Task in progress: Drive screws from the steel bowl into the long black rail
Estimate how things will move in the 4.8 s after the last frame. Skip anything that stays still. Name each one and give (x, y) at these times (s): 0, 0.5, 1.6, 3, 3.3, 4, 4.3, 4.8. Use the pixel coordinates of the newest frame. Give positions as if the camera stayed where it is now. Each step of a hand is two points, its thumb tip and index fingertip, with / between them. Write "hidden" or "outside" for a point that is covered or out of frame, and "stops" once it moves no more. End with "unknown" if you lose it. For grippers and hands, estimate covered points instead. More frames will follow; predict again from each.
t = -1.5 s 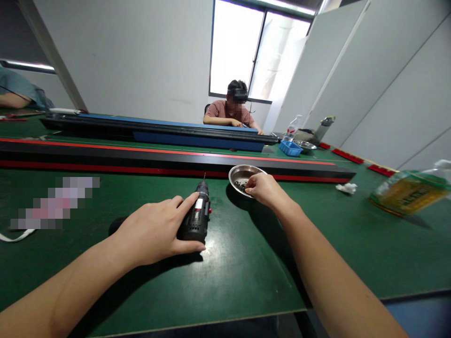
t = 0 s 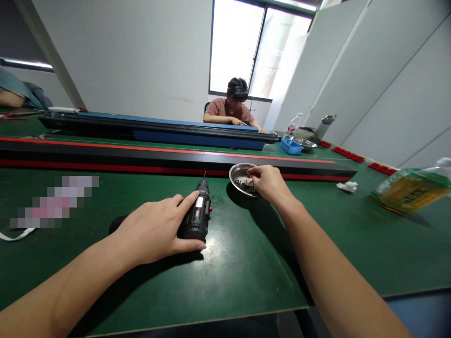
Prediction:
black cordless drill: (196, 218) (195, 217) (196, 218) hidden (190, 230) stops
small black screw: (247, 172) (247, 171) (246, 173) (204, 178) (202, 172) (205, 174) stops
right hand: (252, 177)/(245, 173) (254, 177)/(245, 171) (255, 180)/(243, 172) (207, 181)/(199, 178) (201, 170)/(199, 172) (205, 172)/(202, 176) (207, 169)/(202, 177) (209, 166)/(202, 174)

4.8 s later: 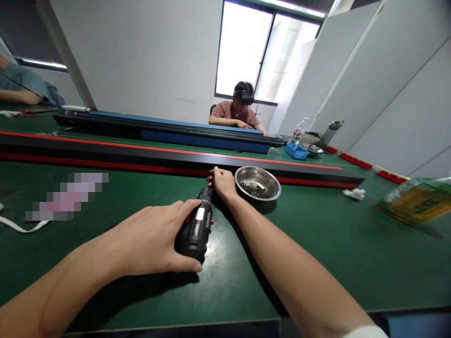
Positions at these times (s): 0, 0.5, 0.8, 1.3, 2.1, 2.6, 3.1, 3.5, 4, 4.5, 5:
black cordless drill: (195, 231) (196, 230) (199, 224) (201, 220) (203, 219) (203, 218) (200, 225) stops
left hand: (198, 266)/(203, 206) (199, 263)/(203, 206) (203, 252)/(204, 200) (207, 247)/(204, 196) (208, 245)/(205, 196) (208, 245)/(205, 196) (206, 249)/(205, 199) stops
right hand: (214, 167)/(207, 175) (214, 170)/(208, 174) (216, 175)/(210, 171) (216, 176)/(210, 172) (215, 176)/(210, 172) (215, 176)/(209, 172) (212, 172)/(210, 165) (255, 164)/(250, 165) (273, 159)/(267, 156) (251, 193)/(250, 193) (254, 188)/(250, 189)

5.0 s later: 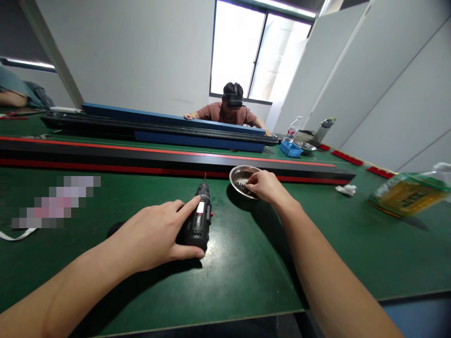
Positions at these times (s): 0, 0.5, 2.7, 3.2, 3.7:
black cordless drill: (197, 223) (196, 223) hidden hidden (193, 232)
small black screw: hidden (247, 175) (206, 177) stops
right hand: (249, 187)/(246, 188) (250, 177)/(248, 178) (208, 177)/(204, 177) (208, 172)/(204, 178) (212, 167)/(204, 177)

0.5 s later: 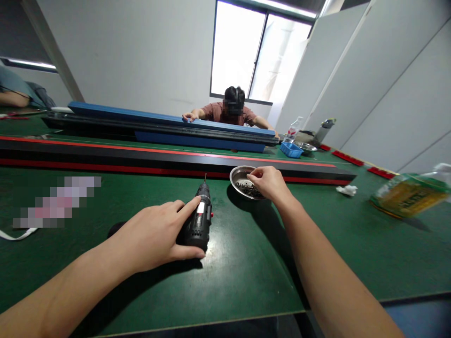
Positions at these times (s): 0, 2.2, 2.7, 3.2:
black cordless drill: (197, 223) hidden hidden (193, 233)
small black screw: (247, 176) (207, 177) stops
right hand: (250, 177)/(248, 179) (208, 177)/(205, 177) (209, 172)/(205, 178) (213, 168)/(205, 178)

